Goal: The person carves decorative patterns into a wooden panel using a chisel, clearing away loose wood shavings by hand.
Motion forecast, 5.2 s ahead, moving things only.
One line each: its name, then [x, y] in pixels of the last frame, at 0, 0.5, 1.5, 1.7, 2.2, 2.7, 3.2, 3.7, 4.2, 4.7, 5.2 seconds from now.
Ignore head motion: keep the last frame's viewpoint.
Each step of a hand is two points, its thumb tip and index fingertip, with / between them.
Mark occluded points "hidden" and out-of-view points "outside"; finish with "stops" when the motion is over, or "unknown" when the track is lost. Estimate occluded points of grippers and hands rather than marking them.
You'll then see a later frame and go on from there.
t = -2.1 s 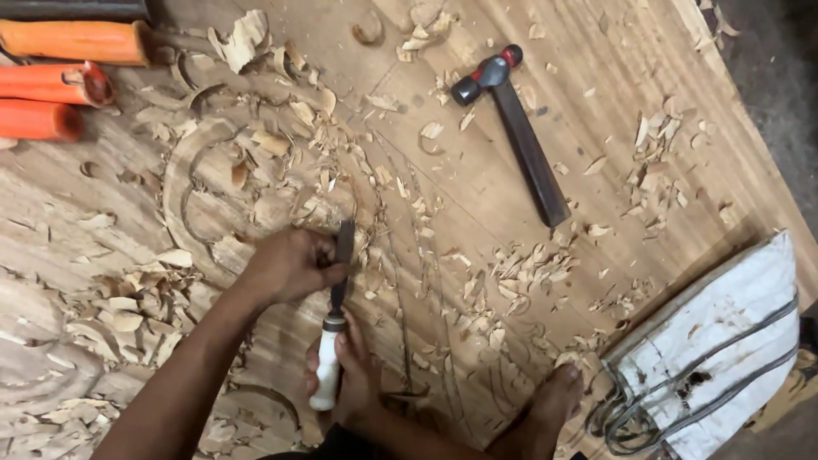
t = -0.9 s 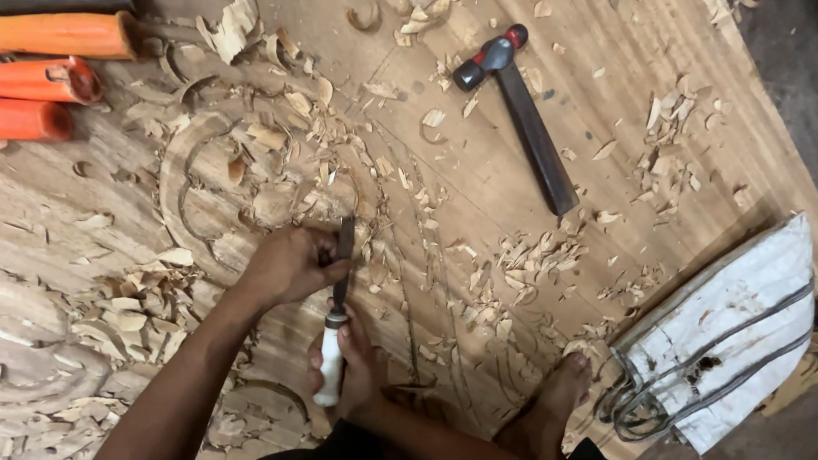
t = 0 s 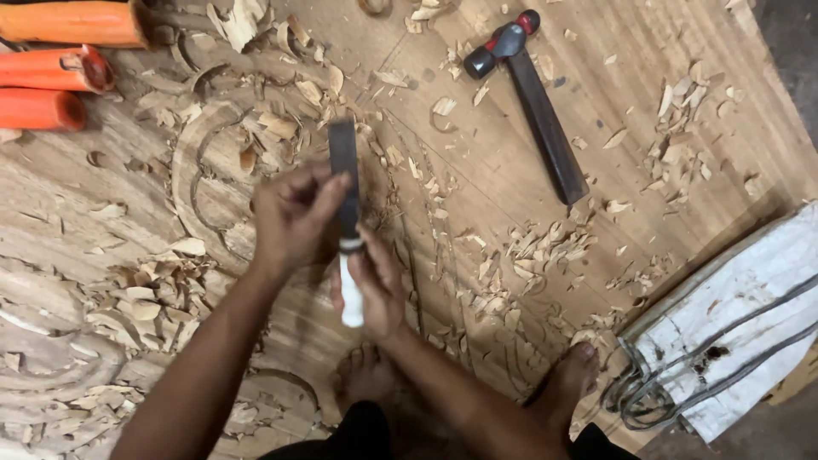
white-handled chisel: [349, 230] [354, 299] [359, 292] [355, 196] [363, 296] [371, 292] [339, 200] [374, 296] [378, 291] [376, 285] [361, 276]
left hand: [338, 175]/[346, 181] [356, 254]/[351, 250] [363, 238]/[356, 245] [333, 150]/[333, 178] [367, 249]/[358, 246] [367, 246]/[362, 245] [302, 145]/[307, 154] [369, 246]/[361, 252] [368, 241]/[364, 251] [364, 228]/[358, 244] [335, 219]/[331, 232]
right hand: [359, 261]/[345, 238] [361, 320]/[353, 293] [367, 310]/[358, 284] [371, 245]/[370, 207] [368, 318]/[362, 291] [380, 312]/[371, 285] [364, 250]/[357, 210] [388, 333]/[382, 295] [395, 327]/[389, 290] [386, 321]/[381, 282] [379, 323]/[375, 273]

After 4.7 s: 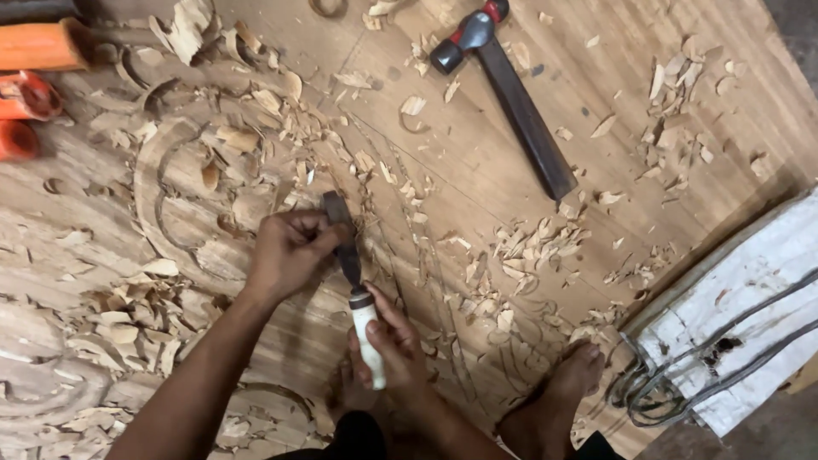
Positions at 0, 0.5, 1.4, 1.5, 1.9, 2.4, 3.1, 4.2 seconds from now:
white-handled chisel: [358, 289] [340, 281] [366, 282] [363, 282] [234, 220] [350, 277] [336, 246] [284, 238]
left hand: [341, 231]/[336, 249] [308, 225]/[305, 238] [345, 226]/[344, 243] [342, 224]/[340, 241] [168, 133]/[171, 159] [337, 221]/[334, 242] [303, 202]/[301, 230] [215, 171]/[226, 210]
right hand: [369, 326]/[364, 285] [360, 329]/[356, 276] [390, 324]/[381, 286] [386, 323]/[378, 284] [286, 291]/[281, 230] [350, 332]/[364, 281] [362, 305]/[367, 260] [330, 295]/[330, 246]

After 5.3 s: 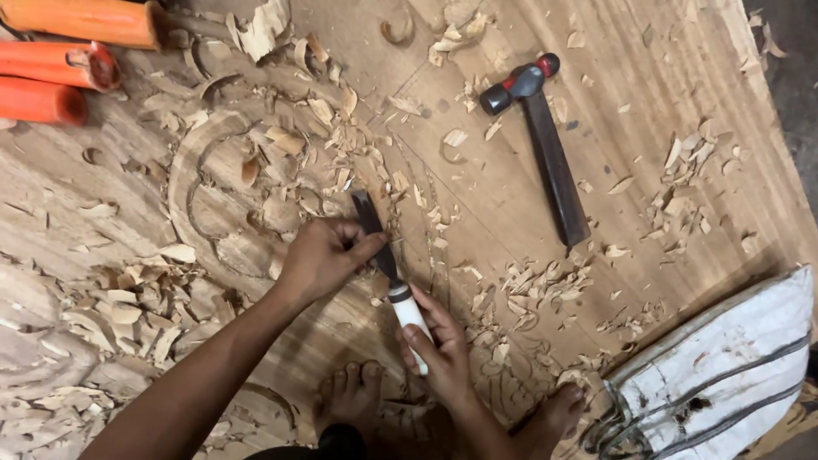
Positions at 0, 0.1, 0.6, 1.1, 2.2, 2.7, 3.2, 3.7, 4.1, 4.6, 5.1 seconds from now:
white-handled chisel: [395, 282] [397, 288] [394, 285] [402, 278] [379, 303] [349, 308] [354, 305] [366, 298] [358, 303] [370, 293] [382, 286]
left hand: [381, 239]/[365, 263] [381, 245]/[365, 269] [372, 244]/[369, 262] [382, 234]/[379, 252] [362, 267]/[379, 264] [343, 270]/[359, 271] [352, 267]/[365, 286] [360, 263]/[380, 272] [351, 265]/[369, 273] [362, 257]/[379, 268] [370, 253]/[385, 262]
right hand: [407, 330]/[411, 287] [410, 328]/[413, 289] [406, 332]/[413, 290] [417, 324]/[420, 283] [376, 334]/[392, 292] [341, 337]/[364, 296] [347, 334]/[367, 293] [358, 333]/[381, 287] [352, 328]/[375, 288] [366, 322]/[382, 280] [382, 317]/[395, 273]

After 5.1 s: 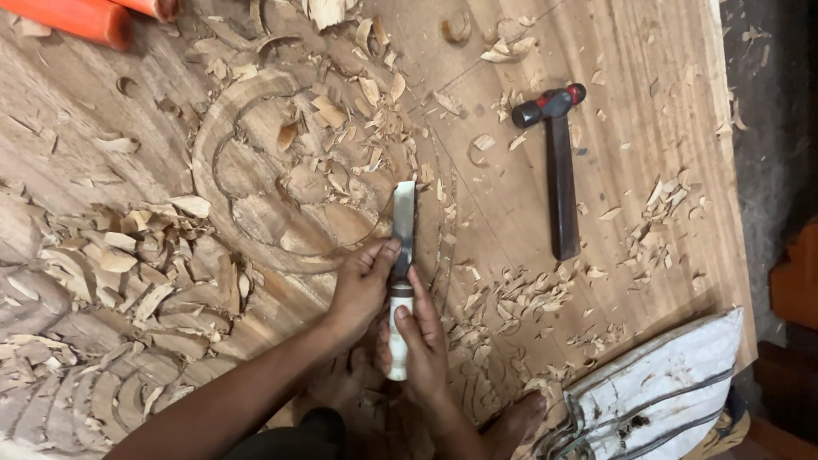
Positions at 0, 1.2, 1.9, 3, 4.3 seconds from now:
white-handled chisel: [401, 280] [411, 273] [448, 247] [457, 273] [390, 289]
left hand: [393, 245]/[406, 256] [396, 241]/[411, 246] [415, 215]/[437, 226] [286, 127]/[301, 159] [370, 272]/[385, 285]
right hand: [400, 311]/[413, 269] [413, 304]/[421, 261] [454, 266]/[446, 215] [443, 318]/[458, 273] [416, 339]/[412, 289]

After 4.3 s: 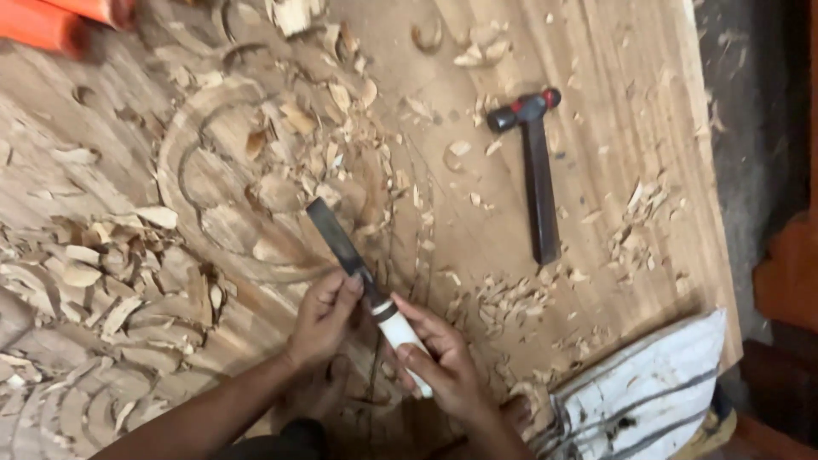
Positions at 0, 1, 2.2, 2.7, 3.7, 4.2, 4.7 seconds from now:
white-handled chisel: [376, 298] [407, 266] [372, 314] [376, 302] [397, 266] [402, 228] [382, 304]
left hand: [355, 282]/[371, 294] [388, 243]/[391, 255] [384, 259]/[369, 270] [386, 243]/[379, 249] [392, 207]/[395, 221] [389, 195]/[398, 202] [390, 255]/[367, 262]
right hand: [402, 347]/[397, 297] [418, 314]/[420, 278] [371, 347]/[379, 309] [375, 335]/[382, 295] [397, 300]/[405, 260] [408, 266]/[409, 223] [386, 335]/[385, 297]

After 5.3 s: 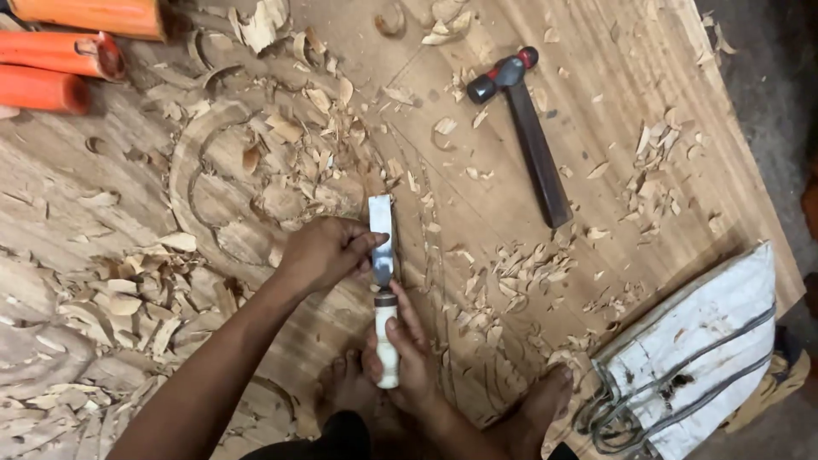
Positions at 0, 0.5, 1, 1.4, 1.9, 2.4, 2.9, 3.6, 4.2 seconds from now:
white-handled chisel: [385, 291] [389, 276] [390, 289] [394, 265] [396, 236] [395, 277] [398, 275] [394, 278] [394, 265]
left hand: [382, 240]/[371, 257] [373, 226]/[373, 245] [384, 236]/[377, 251] [382, 211]/[378, 234] [374, 196]/[381, 207] [388, 225]/[375, 241] [386, 219]/[378, 237] [378, 239]/[384, 244] [373, 222]/[384, 226]
right hand: [392, 321]/[393, 284] [396, 310]/[395, 268] [397, 322]/[396, 283] [403, 296]/[399, 257] [407, 269]/[403, 228] [404, 308]/[398, 271] [407, 305]/[404, 266] [395, 314]/[399, 270] [398, 299]/[402, 258]

